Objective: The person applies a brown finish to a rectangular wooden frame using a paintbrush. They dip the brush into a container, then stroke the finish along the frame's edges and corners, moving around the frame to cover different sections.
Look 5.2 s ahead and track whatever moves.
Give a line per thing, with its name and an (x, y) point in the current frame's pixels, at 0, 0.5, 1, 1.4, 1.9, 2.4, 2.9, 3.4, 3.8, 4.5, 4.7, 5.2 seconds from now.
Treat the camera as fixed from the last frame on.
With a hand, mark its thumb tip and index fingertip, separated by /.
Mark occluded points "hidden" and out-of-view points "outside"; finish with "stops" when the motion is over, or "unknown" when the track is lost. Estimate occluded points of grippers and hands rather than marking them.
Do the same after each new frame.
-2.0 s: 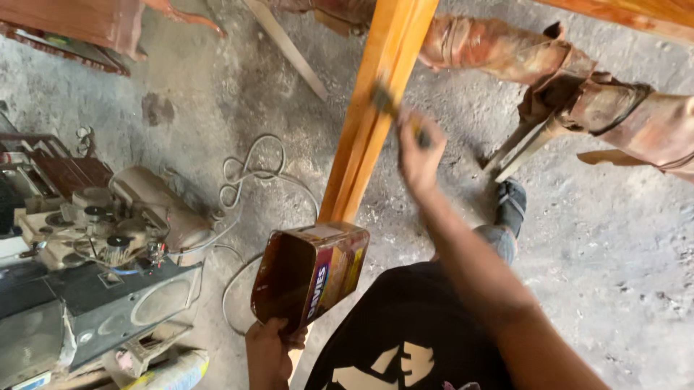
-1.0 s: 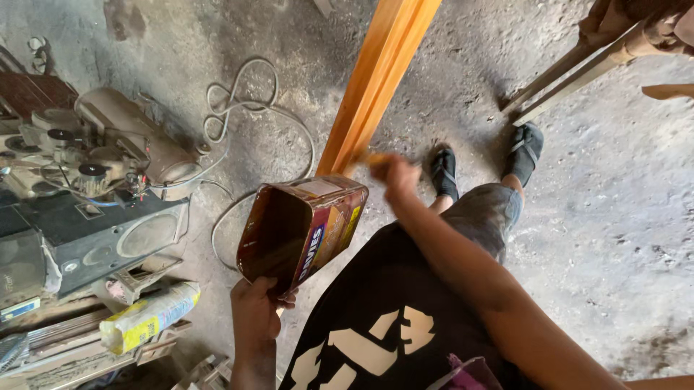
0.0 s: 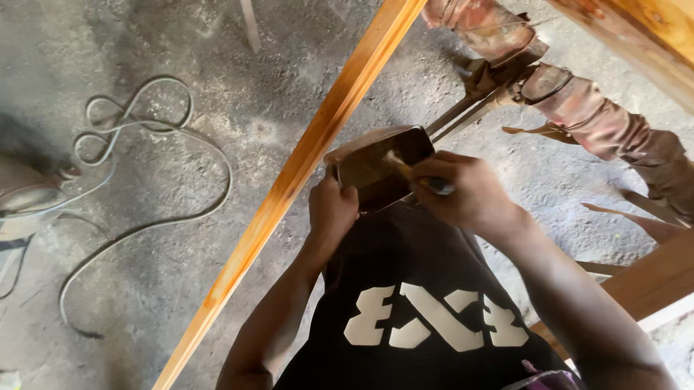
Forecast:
yellow-handled paintbrush: (412, 173) (507, 170) (673, 208) outside outside outside (652, 103) outside outside outside (662, 74) (618, 46)
open rectangular can of wood finish: (380, 170) (441, 162) (518, 126) (523, 88) (492, 83) (479, 82) (466, 74) (455, 67) (456, 73) (441, 97) (434, 102) (416, 104)
left hand: (349, 188)/(342, 181) (403, 171)/(410, 167) (481, 127)/(479, 136) (477, 86)/(472, 95) (457, 80)/(451, 87) (440, 83)/(434, 87) (428, 74)/(423, 78) (419, 68)/(415, 77) (418, 77)/(417, 84) (401, 113)/(404, 119) (396, 116)/(397, 117) (382, 121)/(387, 122)
right hand: (423, 189)/(419, 178) (506, 174)/(505, 170) outside/(693, 212) outside outside outside (677, 128)/(665, 130) outside outside (643, 107)/(646, 113) (620, 116)/(624, 104) (598, 93)/(606, 84)

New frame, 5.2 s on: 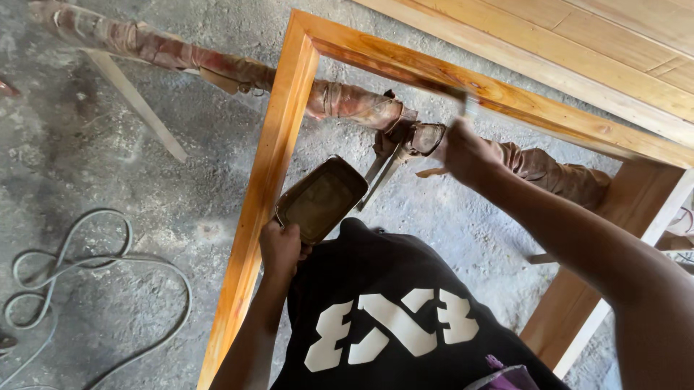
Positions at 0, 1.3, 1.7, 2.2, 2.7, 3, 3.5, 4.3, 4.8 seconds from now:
yellow-handled paintbrush: (461, 115) (357, 94) (388, 105) (475, 139) (446, 168) (426, 187) (521, 215) (576, 173) (595, 183)
open rectangular can of wood finish: (321, 200) (311, 187) (314, 192) (319, 203) (346, 192) (363, 184) (393, 156) (373, 157) (374, 155)
left hand: (295, 226)/(301, 223) (286, 214)/(292, 212) (287, 213)/(291, 213) (291, 219)/(289, 207) (320, 206)/(311, 196) (329, 194)/(333, 193) (354, 165)/(354, 173) (337, 170)/(337, 176) (341, 160)/(337, 162)
right hand: (463, 152)/(466, 144) (371, 116)/(366, 107) (392, 149)/(384, 141) (464, 141)/(463, 138) (350, 195)/(348, 191) (417, 188)/(420, 184) (536, 235)/(533, 225) (566, 186)/(563, 178) (579, 183)/(580, 179)

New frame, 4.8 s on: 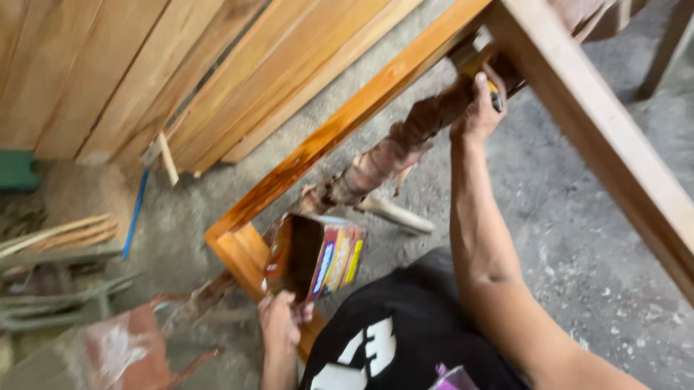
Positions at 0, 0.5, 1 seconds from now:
yellow-handled paintbrush: (486, 70) (441, 114) (507, 49)
open rectangular can of wood finish: (312, 257) (318, 249) (326, 241)
left hand: (288, 291)/(291, 291) (296, 282)/(300, 284) (301, 276)/(303, 280)
right hand: (471, 89)/(472, 82) (461, 94)/(460, 87) (487, 75)/(486, 62)

